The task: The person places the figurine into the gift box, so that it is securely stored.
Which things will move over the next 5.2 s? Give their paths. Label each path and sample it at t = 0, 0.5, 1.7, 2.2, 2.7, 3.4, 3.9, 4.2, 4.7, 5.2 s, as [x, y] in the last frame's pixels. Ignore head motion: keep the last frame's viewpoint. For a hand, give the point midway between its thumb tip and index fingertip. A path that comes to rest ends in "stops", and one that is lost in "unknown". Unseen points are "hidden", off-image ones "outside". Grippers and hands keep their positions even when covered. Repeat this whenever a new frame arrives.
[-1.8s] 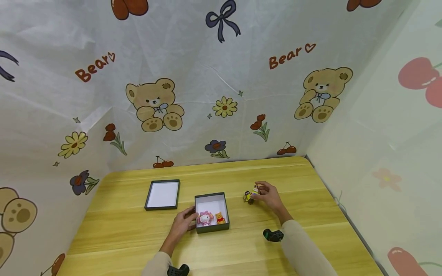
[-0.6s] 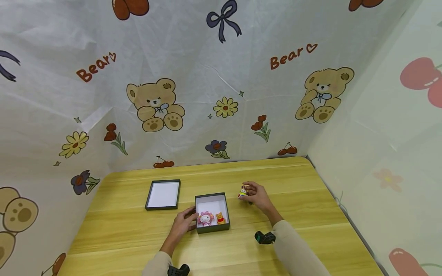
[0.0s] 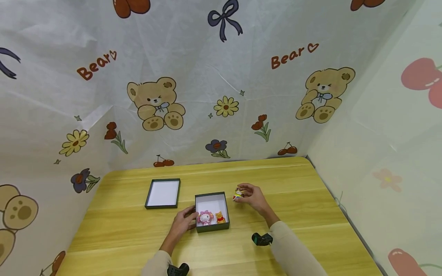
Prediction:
white, yellow and blue figurine: [238, 194] [233, 197] [223, 202] [219, 204] stops
right hand: [240, 194] [234, 195] [223, 202] [219, 204] stops

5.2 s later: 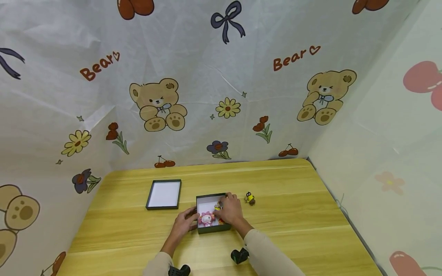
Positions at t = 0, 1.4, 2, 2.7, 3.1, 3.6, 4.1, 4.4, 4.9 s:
right hand: [219, 208] [219, 203] [232, 194] [245, 195] [249, 197] [253, 199] stops

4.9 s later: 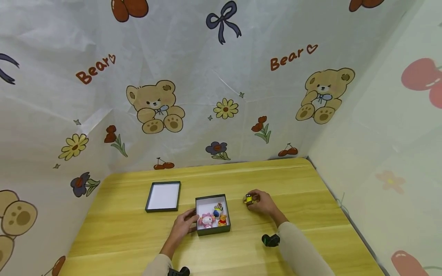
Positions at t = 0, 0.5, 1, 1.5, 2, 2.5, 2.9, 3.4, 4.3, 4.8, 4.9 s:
yellow and black figurine: [249, 199] [247, 200] [242, 199] [239, 199] [237, 199] [233, 199] [230, 199] [226, 200] [216, 204] [212, 203] [211, 204]
right hand: [251, 202] [249, 202] [244, 203] [241, 202] [239, 201] [235, 201] [231, 202] [227, 203] [216, 205] [211, 206] [211, 206]

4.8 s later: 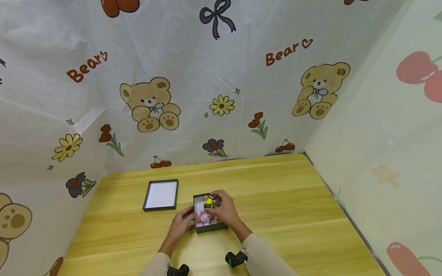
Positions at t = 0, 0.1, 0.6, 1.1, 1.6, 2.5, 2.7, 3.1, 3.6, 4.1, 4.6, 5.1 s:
yellow and black figurine: [209, 201] [208, 201] [205, 201] [203, 201] [203, 202] [202, 203] stops

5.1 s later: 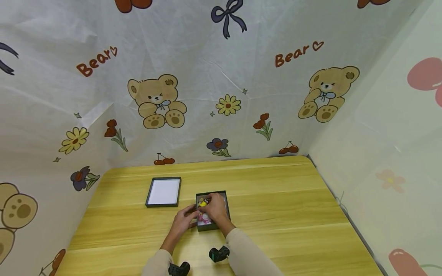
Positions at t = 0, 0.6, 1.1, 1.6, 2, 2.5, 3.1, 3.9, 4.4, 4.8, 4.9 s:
left hand: [200, 210] [201, 208] [200, 209] [193, 207] [180, 199] [158, 186] [143, 184] [147, 186] stops
right hand: [204, 205] [204, 203] [201, 200] [192, 195] [186, 192] [181, 188] [178, 184] [182, 181] [181, 184] stops

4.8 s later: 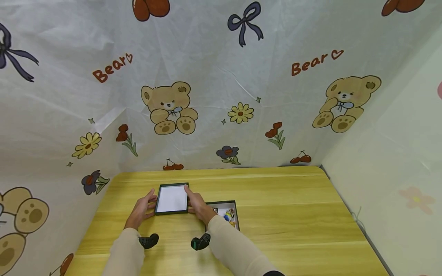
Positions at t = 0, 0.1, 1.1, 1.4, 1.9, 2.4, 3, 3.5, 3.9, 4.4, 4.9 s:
dark green box lid with white lining: [172, 199] [172, 199] [182, 186] [189, 184] [199, 183] [207, 182] [213, 184] [218, 186] [221, 188] [222, 191] [224, 196]
left hand: [157, 193] [158, 193] [166, 182] [173, 179] [184, 178] [192, 179] [198, 181] [202, 181] [204, 181] [207, 186] [213, 193]
right hand: [189, 191] [188, 191] [199, 178] [206, 177] [217, 176] [225, 177] [231, 181] [237, 182] [239, 184] [240, 188] [237, 193]

